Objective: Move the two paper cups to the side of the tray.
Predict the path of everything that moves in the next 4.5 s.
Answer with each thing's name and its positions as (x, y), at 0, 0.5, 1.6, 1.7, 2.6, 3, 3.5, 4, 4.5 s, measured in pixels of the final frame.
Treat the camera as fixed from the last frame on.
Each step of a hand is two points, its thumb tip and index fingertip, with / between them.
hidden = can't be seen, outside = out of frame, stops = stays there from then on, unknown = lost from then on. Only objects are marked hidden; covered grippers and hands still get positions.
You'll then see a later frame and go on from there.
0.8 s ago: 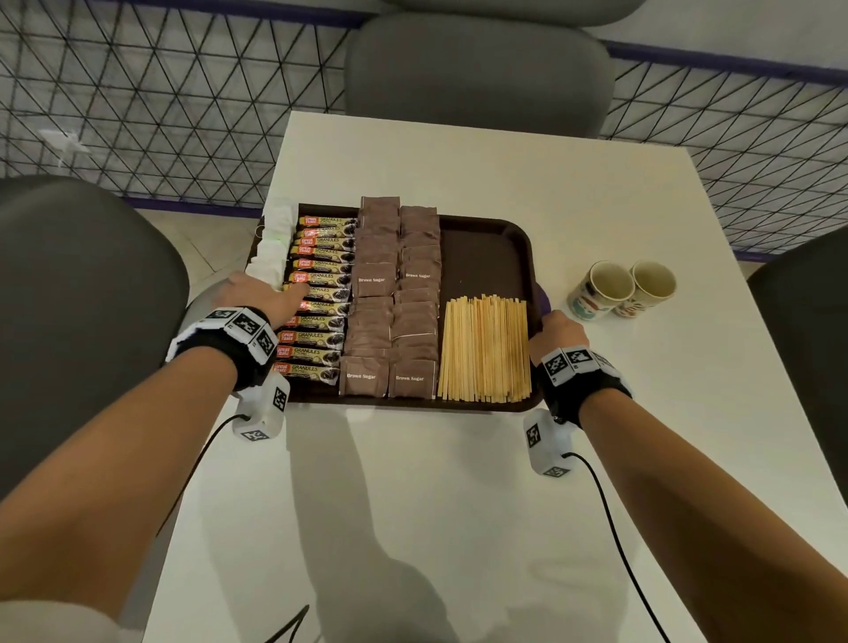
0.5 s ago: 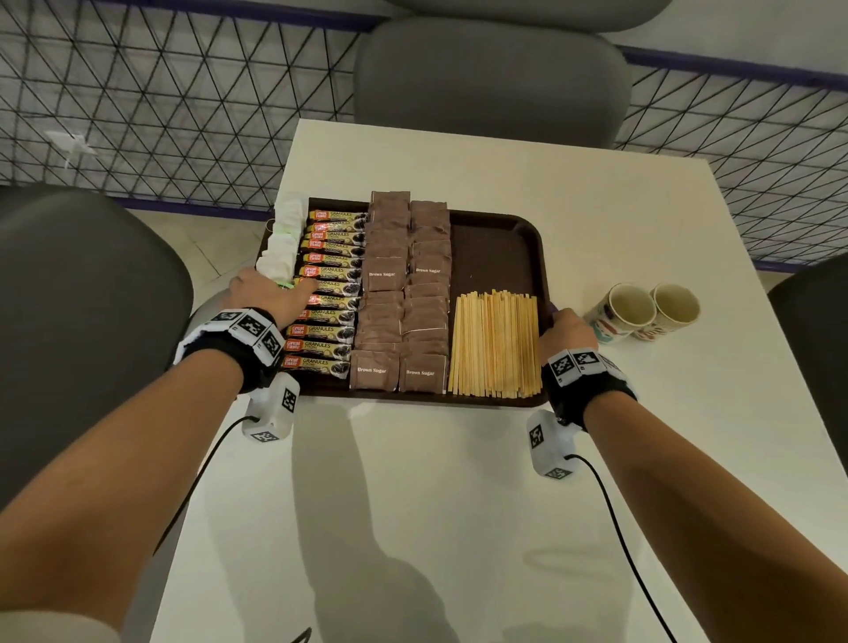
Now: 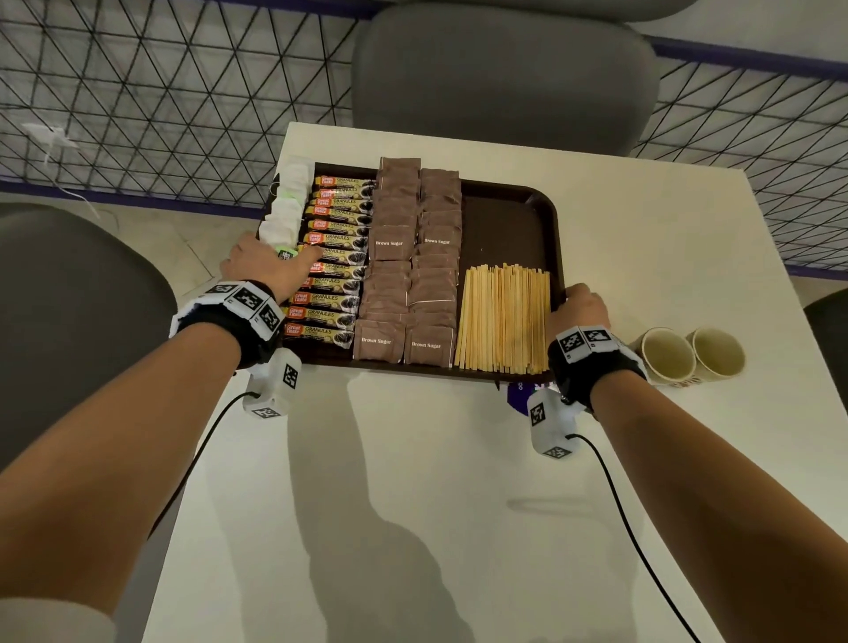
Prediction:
brown tray of sachets and stirrers: (411, 269) (413, 236) (415, 232) (414, 232) (402, 229) stops
printed paper cup: (662, 358) (662, 358) (662, 358) (662, 358) (652, 354) (626, 312) (594, 223) (594, 209) (600, 209)
printed paper cup: (712, 355) (712, 355) (712, 355) (712, 355) (698, 349) (676, 327) (631, 263) (617, 253) (606, 260)
left hand: (318, 247)/(260, 248) (326, 217)/(272, 216) (325, 220)/(272, 209) (328, 223)/(272, 204) (666, 395)/(632, 307) (659, 340)/(625, 288) (614, 239)/(590, 194) (594, 230)/(581, 177) (578, 260)/(578, 194)
right hand: (567, 312)/(568, 298) (563, 278)/(566, 267) (564, 281)/(564, 267) (566, 279)/(569, 264) (671, 366)/(724, 321) (663, 346)/(689, 298) (620, 274)/(652, 235) (605, 273)/(634, 232) (595, 279)/(622, 238)

